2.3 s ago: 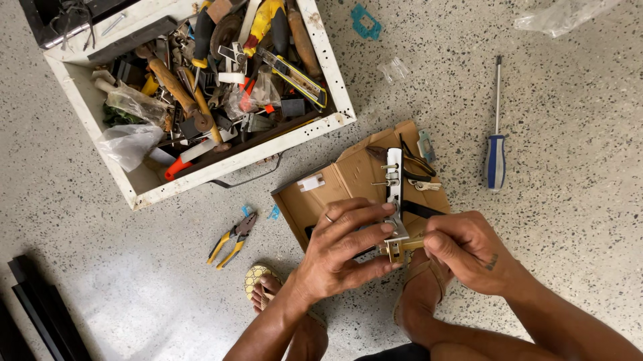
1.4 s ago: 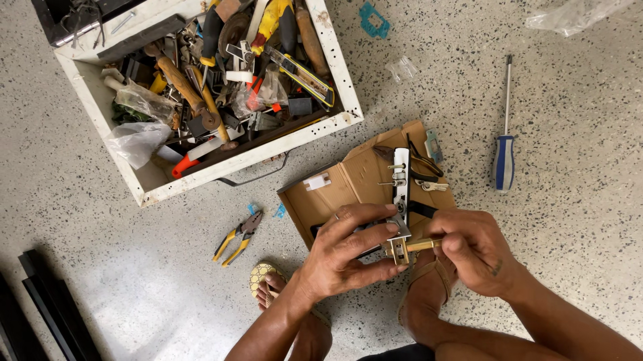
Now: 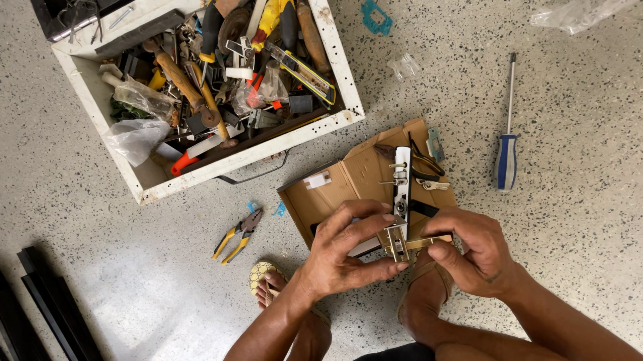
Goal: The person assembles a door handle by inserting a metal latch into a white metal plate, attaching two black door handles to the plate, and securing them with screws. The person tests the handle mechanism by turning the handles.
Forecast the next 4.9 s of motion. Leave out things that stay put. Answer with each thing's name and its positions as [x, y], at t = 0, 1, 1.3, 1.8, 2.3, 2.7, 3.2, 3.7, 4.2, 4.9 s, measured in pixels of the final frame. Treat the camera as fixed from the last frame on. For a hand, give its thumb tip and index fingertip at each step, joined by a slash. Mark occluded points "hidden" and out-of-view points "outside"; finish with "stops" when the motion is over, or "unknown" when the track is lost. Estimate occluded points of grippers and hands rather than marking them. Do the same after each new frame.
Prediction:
brass door latch with silver faceplate: [396, 242] [397, 237] [396, 236] [395, 234] [397, 235] [399, 224] [401, 228] [408, 230] [400, 234] [393, 221]
square brass spindle: [422, 243] [415, 236] [414, 234] [416, 229] [415, 234] [419, 227] [425, 231] [426, 233] [417, 233] [411, 227]
left hand: [403, 271]/[392, 219] [398, 264]/[393, 218] [396, 261]/[391, 216] [398, 261]/[393, 216] [396, 263]/[394, 216] [396, 259]/[399, 230] [394, 258]/[404, 249] [402, 253]/[416, 253] [398, 256]/[390, 214] [396, 254]/[384, 194]
right hand: [430, 247]/[428, 237] [422, 234]/[429, 239] [420, 232]/[424, 235] [417, 234]/[420, 224] [423, 229]/[431, 235] [420, 232]/[424, 229] [428, 237]/[436, 232] [423, 241]/[431, 233] [417, 243]/[419, 229] [413, 232]/[420, 231]

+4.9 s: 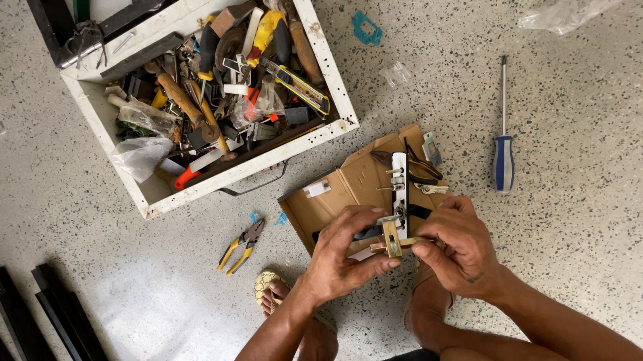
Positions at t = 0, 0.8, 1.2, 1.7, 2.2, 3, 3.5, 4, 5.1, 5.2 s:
brass door latch with silver faceplate: [391, 237] [388, 225] [384, 228] [382, 231] [389, 231] [385, 219] [387, 220] [350, 217] [342, 207] [338, 208]
square brass spindle: [409, 242] [407, 234] [401, 241] [396, 238] [404, 238] [400, 229] [407, 231] [411, 232] [406, 227] [406, 225]
left hand: [396, 269]/[381, 212] [392, 258]/[372, 200] [388, 265]/[365, 204] [387, 264]/[363, 207] [393, 261]/[376, 206] [385, 244]/[368, 198] [386, 244]/[372, 199] [326, 230]/[336, 179] [315, 213]/[335, 173] [311, 211]/[335, 172]
right hand: [411, 247]/[418, 245] [410, 253]/[415, 222] [406, 251]/[414, 234] [408, 240]/[409, 236] [418, 238]/[415, 240] [407, 237]/[414, 236] [421, 235]/[424, 241] [439, 234]/[437, 233] [434, 236]/[431, 233] [434, 235]/[431, 233]

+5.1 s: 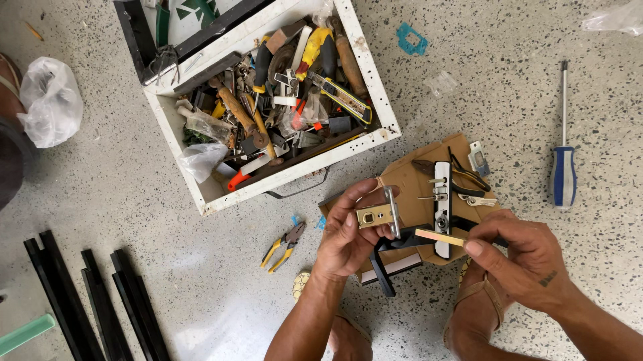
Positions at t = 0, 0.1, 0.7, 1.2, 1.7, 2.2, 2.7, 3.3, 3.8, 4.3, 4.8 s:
brass door latch with silver faceplate: [377, 215] [374, 215] [375, 212] [375, 211] [397, 229] [416, 233] [412, 227] [407, 224] [411, 225] [409, 228] [407, 232]
left hand: [351, 219]/[372, 182] [348, 216]/[372, 182] [348, 217]/[366, 178] [363, 233]/[359, 175] [399, 260]/[380, 198] [418, 266]/[401, 203] [414, 257]/[397, 199] [408, 252]/[392, 195] [409, 252]/[400, 197] [410, 247]/[407, 200] [405, 251]/[405, 211]
right hand: [471, 249]/[469, 246] [471, 248]/[468, 246] [472, 248]/[469, 246] [465, 244]/[458, 249] [462, 254]/[458, 262] [457, 254]/[454, 261] [452, 256]/[456, 256] [442, 255]/[449, 250] [443, 260]/[447, 253] [442, 259]/[452, 252] [437, 266]/[448, 255]

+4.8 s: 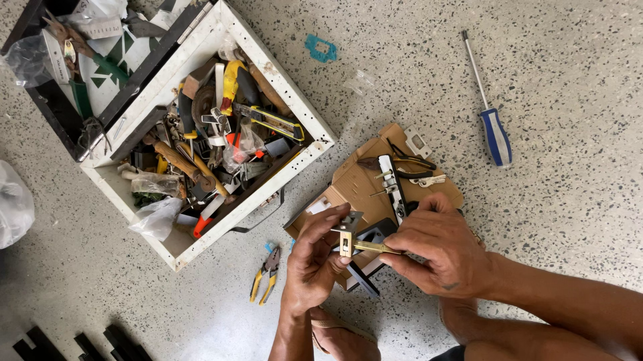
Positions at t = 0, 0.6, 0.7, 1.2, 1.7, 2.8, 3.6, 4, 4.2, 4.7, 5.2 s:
brass door latch with silver faceplate: [347, 239] [351, 241] [352, 241] [351, 234] [353, 236] [353, 234] [353, 239] [358, 237] [361, 238] [370, 247] [372, 248]
square brass spindle: [375, 247] [376, 245] [376, 243] [374, 239] [376, 236] [378, 236] [375, 237] [380, 237] [383, 237] [392, 239] [395, 238]
left hand: [352, 256]/[338, 219] [355, 259]/[343, 225] [357, 259]/[345, 221] [361, 258]/[340, 207] [363, 257]/[345, 213] [363, 257]/[345, 210] [362, 260]/[348, 219] [364, 258]/[353, 221] [366, 254]/[360, 230] [376, 262]/[379, 277] [378, 266]/[381, 282]
right hand: [380, 263]/[387, 250] [383, 260]/[389, 248] [384, 257]/[387, 246] [391, 246]/[390, 244] [387, 248]/[394, 243] [388, 243]/[390, 238] [387, 248]/[394, 244] [393, 243]/[394, 240] [388, 242]/[391, 234] [394, 244]/[393, 229] [393, 249]/[396, 233]

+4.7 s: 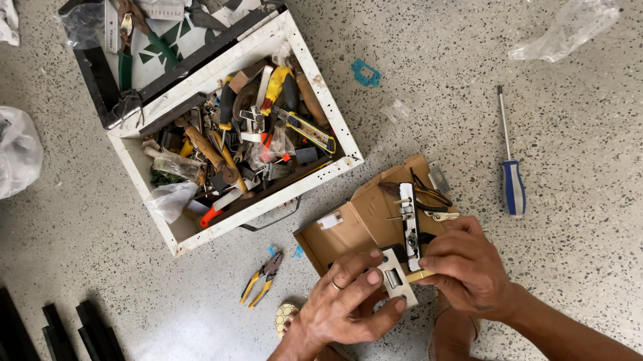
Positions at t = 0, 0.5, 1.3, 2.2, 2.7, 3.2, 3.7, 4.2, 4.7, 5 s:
brass door latch with silver faceplate: [396, 279] [397, 277] [398, 279] [401, 273] [402, 258] [396, 269] [375, 260] [334, 236] [337, 228] [337, 228]
square brass spindle: [419, 275] [420, 272] [419, 279] [416, 271] [411, 273] [406, 274] [386, 265] [344, 228] [342, 223] [342, 223]
black lever door handle with plain backplate: [394, 252] [394, 252] [394, 252] [394, 252] [394, 252] [394, 252] [394, 252] [365, 258] [368, 266] [368, 266]
left hand: [397, 295]/[404, 311] [398, 299]/[405, 316] [404, 307]/[404, 316] [400, 307]/[414, 313] [384, 293]/[407, 271] [390, 291]/[392, 255] [371, 273]/[362, 234] [330, 236]/[316, 217] [320, 270]/[320, 258] [314, 329]/[314, 312]
right hand: [419, 280]/[422, 265] [416, 284]/[422, 270] [423, 282]/[427, 273] [415, 289]/[420, 270] [414, 277]/[416, 266] [410, 279]/[409, 267] [388, 268]/[388, 259] [378, 269]/[373, 249] [415, 254]/[410, 251] [443, 241]/[443, 220]

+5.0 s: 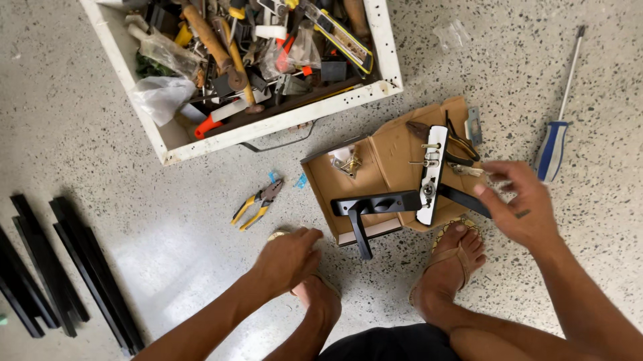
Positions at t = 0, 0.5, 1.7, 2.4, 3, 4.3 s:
brass door latch with silver faceplate: [347, 163] [347, 163] [347, 163] [347, 163] [347, 185] [426, 180]
black lever door handle with plain backplate: [376, 205] [369, 211] [324, 231] [254, 200] [268, 204] [280, 207]
black lever door handle with white plate and screw posts: [432, 175] [420, 185] [394, 164] stops
left hand: [318, 253]/[319, 237] [363, 253]/[360, 237] [287, 235]/[293, 211] [229, 193]/[229, 170] [250, 199]/[242, 173] [248, 208]/[242, 179]
right hand: [474, 187]/[480, 166] [445, 220]/[445, 205] [304, 290]/[309, 242] [321, 183]/[315, 155] [299, 179]/[299, 165] [354, 187]/[362, 173]

